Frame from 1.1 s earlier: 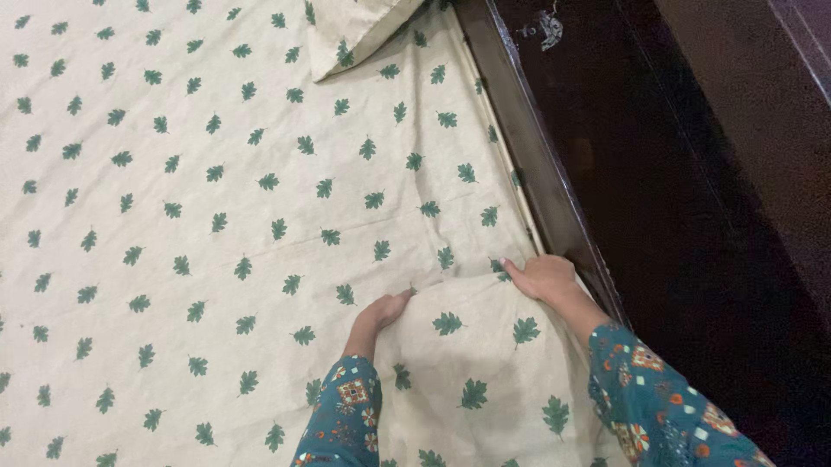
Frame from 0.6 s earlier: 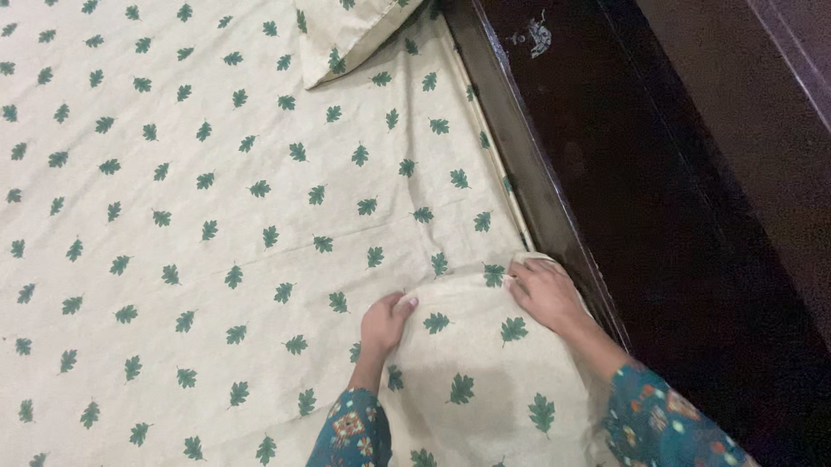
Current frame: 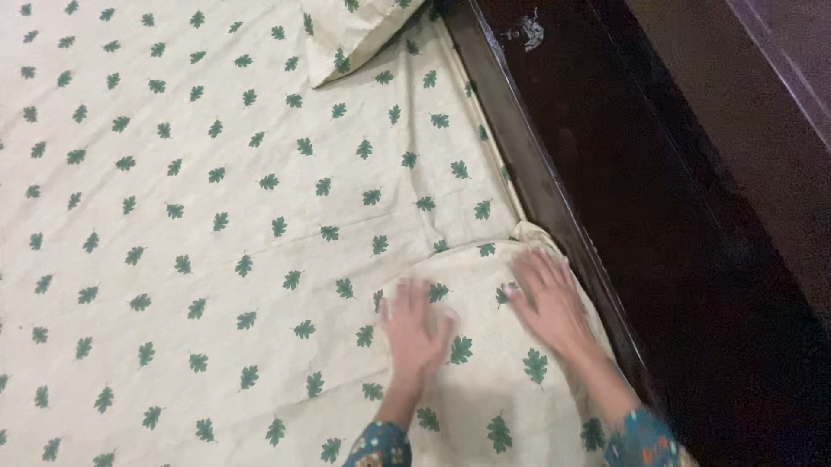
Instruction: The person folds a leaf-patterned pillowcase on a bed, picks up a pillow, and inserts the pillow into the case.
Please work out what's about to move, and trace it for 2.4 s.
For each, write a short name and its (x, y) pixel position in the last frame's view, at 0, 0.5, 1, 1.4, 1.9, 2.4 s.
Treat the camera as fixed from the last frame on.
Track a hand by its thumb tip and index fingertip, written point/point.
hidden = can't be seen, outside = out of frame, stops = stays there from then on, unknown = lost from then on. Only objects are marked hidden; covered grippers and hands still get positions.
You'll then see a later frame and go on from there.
pillow in cream leaf-patterned pillowcase: (496, 389) (508, 356) (516, 336) (501, 331) (488, 316) (486, 286)
left hand: (447, 317)/(423, 280) (470, 351)/(426, 313) (487, 440)/(436, 409) outside/(467, 459) outside outside/(422, 429)
right hand: (510, 290)/(518, 258) (542, 316)/(559, 272) (609, 404)/(649, 370) outside/(646, 409) (637, 450)/(643, 414) (610, 401)/(634, 352)

